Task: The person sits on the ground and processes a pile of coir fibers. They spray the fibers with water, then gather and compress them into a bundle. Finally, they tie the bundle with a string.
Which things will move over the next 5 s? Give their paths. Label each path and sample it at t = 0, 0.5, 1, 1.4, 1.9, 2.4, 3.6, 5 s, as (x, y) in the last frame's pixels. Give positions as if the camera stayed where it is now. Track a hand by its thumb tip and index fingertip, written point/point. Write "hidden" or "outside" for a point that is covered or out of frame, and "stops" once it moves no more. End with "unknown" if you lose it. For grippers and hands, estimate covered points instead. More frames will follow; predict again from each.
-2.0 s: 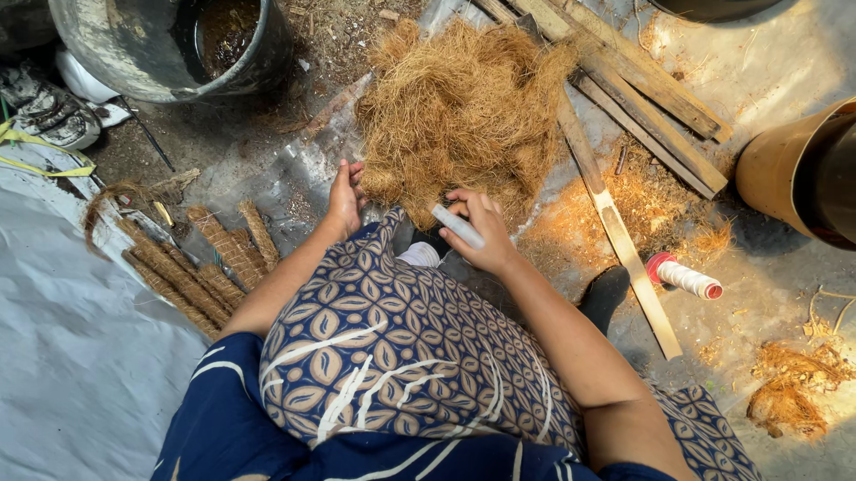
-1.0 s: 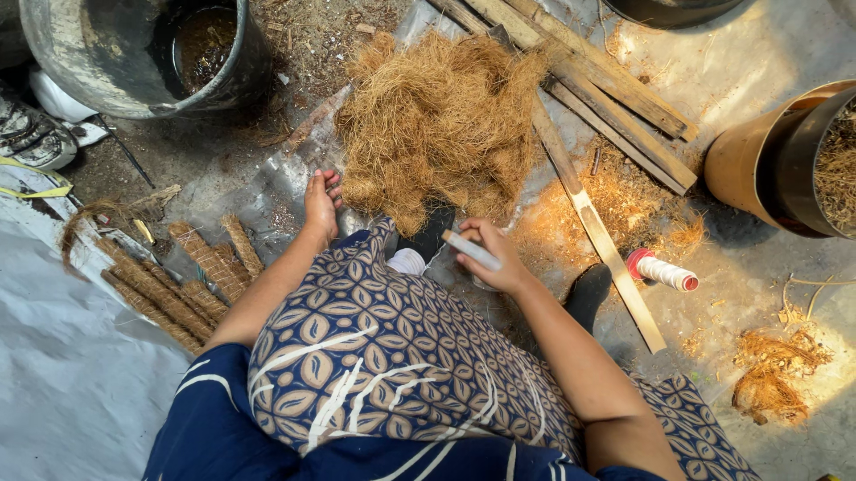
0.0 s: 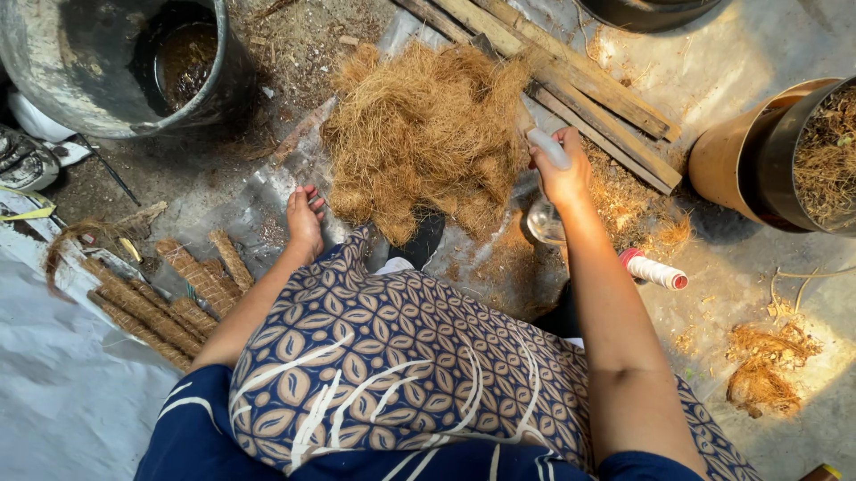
clear spray bottle with white trigger: (546, 195) (474, 258) (538, 277) (659, 225) (671, 225) stops
left hand: (295, 177)/(315, 176) (303, 168)/(317, 167) (294, 156)/(308, 155) (289, 140)/(290, 135) (343, 152)/(341, 136) (405, 167)/(404, 137) (401, 136)/(406, 106) (486, 185)/(474, 153)
right hand: (532, 146)/(555, 137) (445, 235)/(461, 221) (519, 238)/(536, 235) (650, 208)/(695, 194) (652, 211)/(711, 232) (473, 164)/(512, 138) (454, 173)/(474, 121) (477, 203)/(516, 163)

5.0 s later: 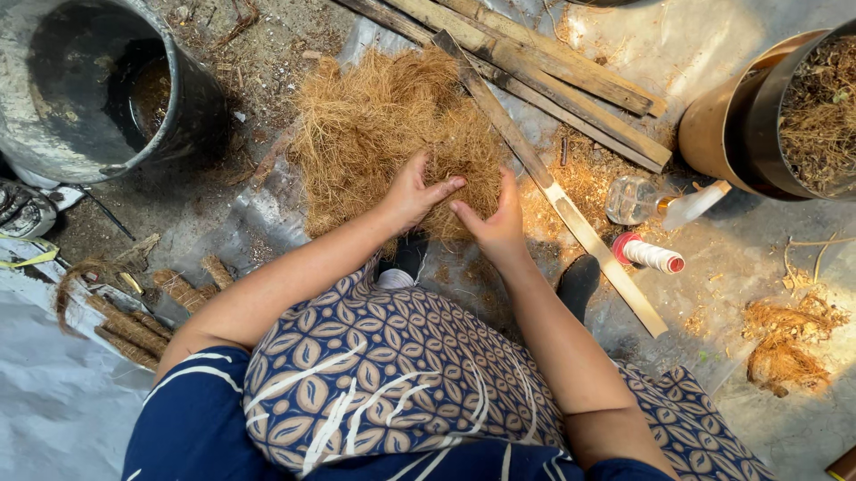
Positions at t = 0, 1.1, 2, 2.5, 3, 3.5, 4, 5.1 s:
long bamboo slat with dark end: (555, 195) (555, 195) (555, 192) (569, 181) (619, 241) (642, 259) (610, 413) (608, 374)
handful of brown coir fibers: (452, 163) (443, 162) (420, 170) (413, 155) (391, 47) (575, 125) (539, 170) (551, 176)
left hand: (461, 184)/(447, 152) (436, 190)/(421, 183) (416, 183)/(396, 186) (401, 168)/(391, 169) (395, 100)/(374, 89) (556, 200)/(548, 139) (519, 226)/(512, 172) (544, 208)/(536, 158)
right hand: (452, 204)/(487, 159) (454, 209)/(457, 190) (526, 182)/(545, 150) (560, 182)/(572, 149) (619, 281)/(634, 249) (627, 296)/(645, 258) (684, 389)/(739, 341) (742, 338)/(755, 325)

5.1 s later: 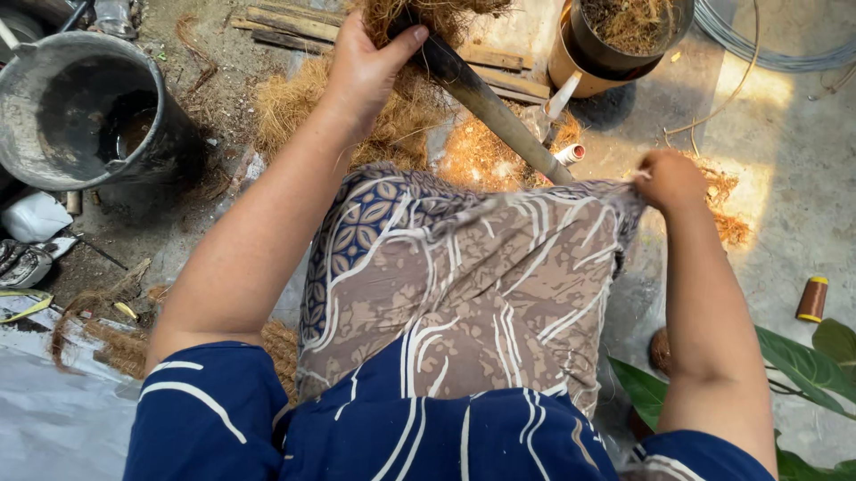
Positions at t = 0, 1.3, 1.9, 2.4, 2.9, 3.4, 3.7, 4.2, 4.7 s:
long bamboo slat with dark end: (495, 114) (477, 62) (488, 129) (473, 115) (529, 130) hidden hidden hidden (523, 134)
handful of brown coir fibers: (421, 13) outside (422, 46) (413, 56) (441, 55) (438, 58) (451, 52) (459, 47) (461, 61)
left hand: (424, 32)/(412, 11) (459, 29)/outside (415, 79)/(380, 68) (408, 84)/(405, 60) (421, 95)/(411, 63) (407, 82)/(387, 34) (412, 79)/(414, 53) (417, 68)/(429, 48) (435, 95)/(433, 58)
right hand: (635, 176)/(639, 164) (466, 118)/(465, 104) (471, 61)/(472, 40) (449, 76)/(449, 47) (477, 86)/(473, 49) (485, 103)/(466, 74) (487, 97)/(480, 72) (489, 87)/(499, 57) (487, 85)/(477, 44)

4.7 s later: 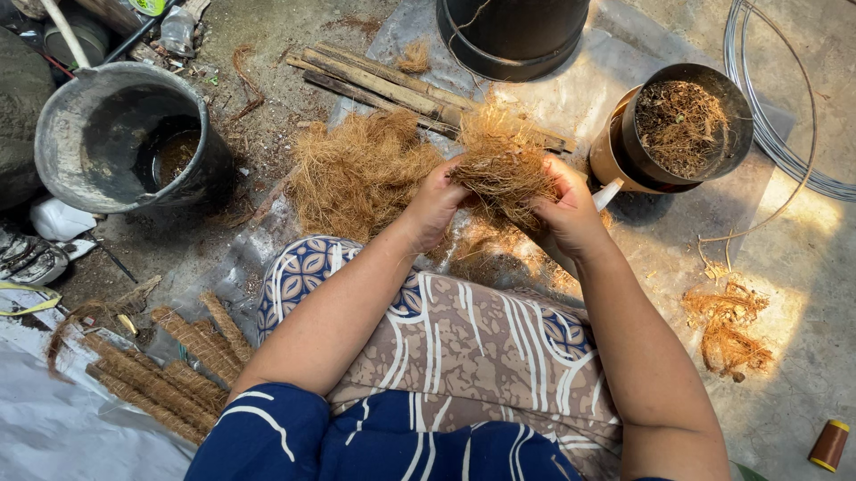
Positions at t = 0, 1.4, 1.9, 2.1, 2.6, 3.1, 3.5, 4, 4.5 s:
long bamboo slat with dark end: (555, 250) (544, 231) (546, 244) (534, 232) (545, 242) (555, 252) (573, 262) stops
handful of brown coir fibers: (504, 166) (509, 158) (501, 159) (505, 162) (493, 173) (506, 174) (516, 189) (509, 183) (499, 172)
left hand: (472, 190)/(476, 151) (464, 162)/(467, 146) (464, 178)/(458, 210) (460, 175)/(471, 172) (503, 218)/(510, 203) (506, 214)/(497, 213) (486, 204)/(481, 203) (475, 204)/(473, 201) (479, 195)/(475, 190)
right hand: (526, 200)/(523, 157) (528, 187)/(531, 140) (516, 200)/(534, 147) (538, 198)/(564, 147) (504, 187)/(495, 158) (527, 204)/(533, 182) (542, 188)/(559, 169) (552, 200)/(583, 163) (511, 211)/(532, 163)

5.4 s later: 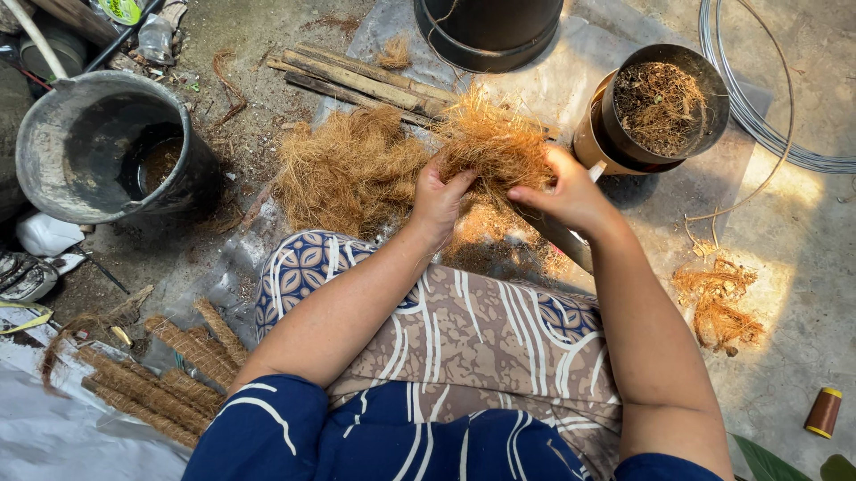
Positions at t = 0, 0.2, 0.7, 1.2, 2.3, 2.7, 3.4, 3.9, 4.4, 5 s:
long bamboo slat with dark end: (562, 238) (550, 234) (556, 237) (547, 238) (534, 225) hidden hidden hidden hidden hidden
handful of brown coir fibers: (495, 144) (489, 142) (473, 133) (468, 141) (478, 139) (471, 141) (484, 162) (505, 156) (502, 157) (502, 180)
left hand: (474, 172)/(468, 149) (470, 167)/(460, 140) (455, 158)/(444, 159) (454, 182)/(452, 145) (459, 184)/(458, 167) (459, 182)/(460, 163) (471, 195)/(477, 183) (485, 186)/(498, 173) (467, 183)/(458, 145) (485, 162)/(492, 145)
right hand: (513, 193)/(535, 148) (507, 185)/(509, 160) (505, 205)/(502, 182) (498, 206)/(492, 191) (525, 159)/(539, 117) (491, 185)/(494, 146) (501, 199)/(509, 149) (509, 194)/(532, 139) (511, 195)/(531, 144) (500, 202)/(513, 162)

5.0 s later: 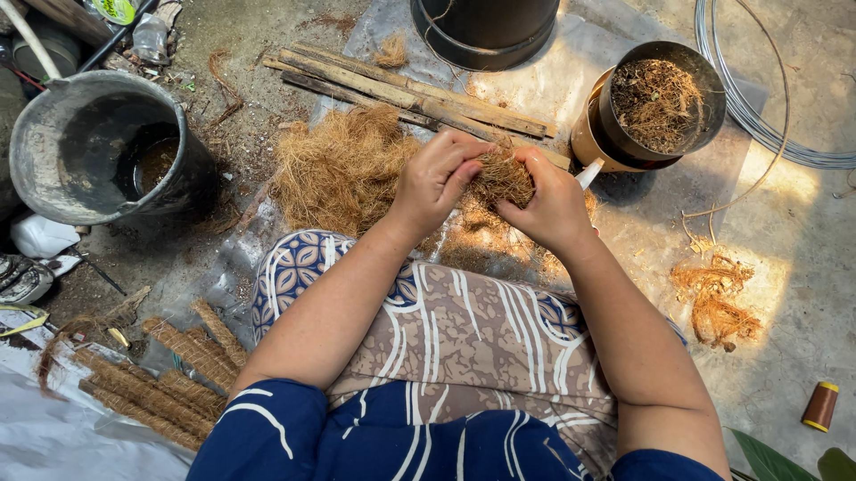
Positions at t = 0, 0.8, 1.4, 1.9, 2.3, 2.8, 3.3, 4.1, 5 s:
handful of brown coir fibers: (502, 178) (501, 171) (497, 171) (499, 170) (506, 160) (505, 163) (516, 170) (492, 169) (494, 150)
left hand: (484, 160)/(491, 143) (479, 172)/(481, 158) (479, 173)/(484, 157) (478, 176)/(488, 158) (472, 158)/(472, 138) (481, 159)/(490, 145) (512, 188)/(517, 147) (440, 148)/(480, 133) (488, 177)/(483, 168)
right hand: (499, 201)/(512, 160) (487, 211)/(511, 143) (517, 164)/(518, 161) (509, 153)/(525, 129) (548, 158)/(557, 141) (504, 189)/(518, 143) (504, 192)/(515, 150) (494, 188)/(501, 150) (498, 175)/(504, 137)

